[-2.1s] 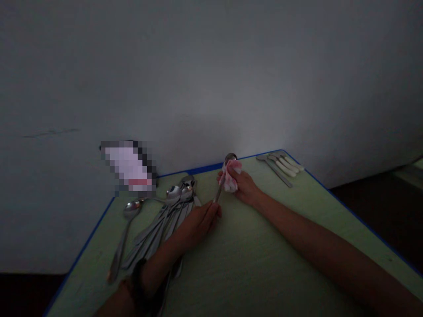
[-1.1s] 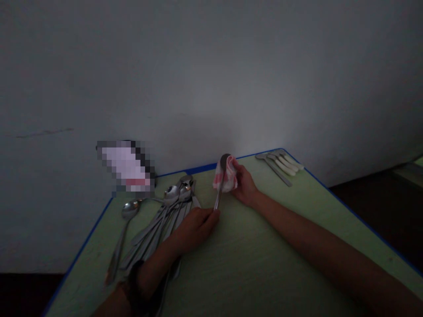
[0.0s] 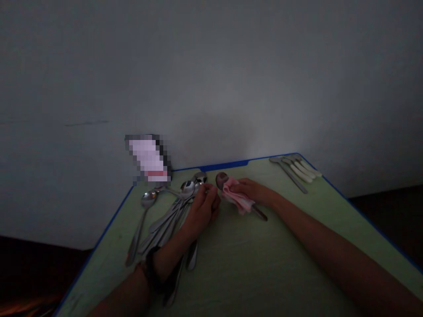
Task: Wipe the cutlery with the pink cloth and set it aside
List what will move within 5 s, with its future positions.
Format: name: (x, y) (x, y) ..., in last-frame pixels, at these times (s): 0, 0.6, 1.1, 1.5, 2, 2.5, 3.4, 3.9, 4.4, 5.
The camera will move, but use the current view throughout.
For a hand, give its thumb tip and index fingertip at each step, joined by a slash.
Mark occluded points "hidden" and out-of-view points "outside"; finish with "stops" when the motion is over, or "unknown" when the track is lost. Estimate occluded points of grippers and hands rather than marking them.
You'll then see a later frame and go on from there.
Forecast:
metal spoon: (239, 195) (236, 205) (228, 194) (232, 199) (222, 194) (240, 196) (238, 199) (238, 198) (238, 195) (237, 194)
pink cloth: (238, 196) (236, 205) (247, 200) (243, 202) (240, 201) (242, 199) (242, 200) (243, 200) stops
left hand: (217, 188)/(218, 196) (214, 187)/(221, 189) (203, 185)/(211, 178) (217, 188)/(217, 189) (195, 182)/(203, 179) (221, 192)/(224, 186) (216, 198)/(216, 181) (226, 197)/(221, 179) (224, 195)/(222, 180) (222, 195)/(220, 188)
right hand: (230, 190)/(231, 197) (228, 206)/(231, 208) (238, 197)/(239, 204) (234, 199)/(237, 205) (233, 198)/(235, 205) (234, 195)/(235, 202) (234, 196)/(231, 197) (236, 197)/(232, 196) stops

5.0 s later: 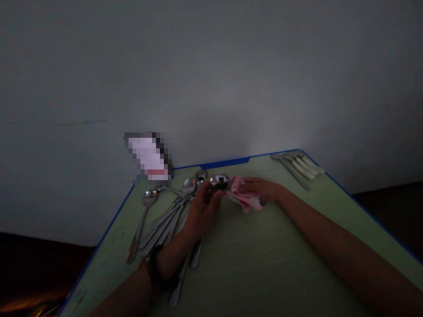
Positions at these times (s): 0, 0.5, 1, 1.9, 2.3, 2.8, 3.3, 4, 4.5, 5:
pink cloth: (244, 194) (242, 196) (243, 197) (250, 204) (250, 205) (249, 203) stops
left hand: (222, 192)/(221, 186) (218, 193)/(219, 192) (219, 190)/(215, 172) (222, 203)/(218, 177) (221, 203)/(217, 177) (222, 202)/(217, 177) (221, 199)/(217, 175) (220, 197)/(219, 177) stops
right hand: (238, 191)/(234, 193) (238, 198)/(230, 192) (240, 199)/(232, 195) (249, 206)/(240, 205) (249, 205)/(242, 204) (248, 203)/(242, 201) (248, 203)/(243, 203) (243, 200)/(240, 201) (242, 198)/(240, 200) (241, 197)/(238, 200)

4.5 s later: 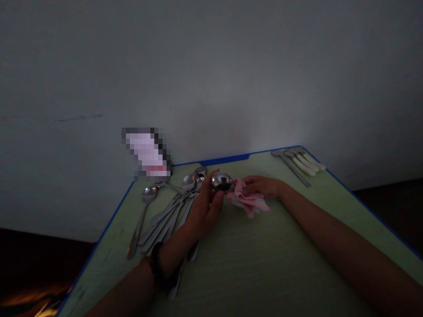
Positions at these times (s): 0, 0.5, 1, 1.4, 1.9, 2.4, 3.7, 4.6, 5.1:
metal spoon: (239, 192) (237, 194) (236, 194) (223, 189) (239, 198) (239, 199) (222, 190) (224, 196) (222, 193)
left hand: (221, 194)/(218, 174) (222, 193)/(218, 176) (218, 187)/(216, 175) (203, 180)/(201, 170) (227, 193)/(225, 182) (228, 193)/(227, 187) (218, 186)/(210, 184) (221, 188)/(214, 208) (215, 183)/(213, 204)

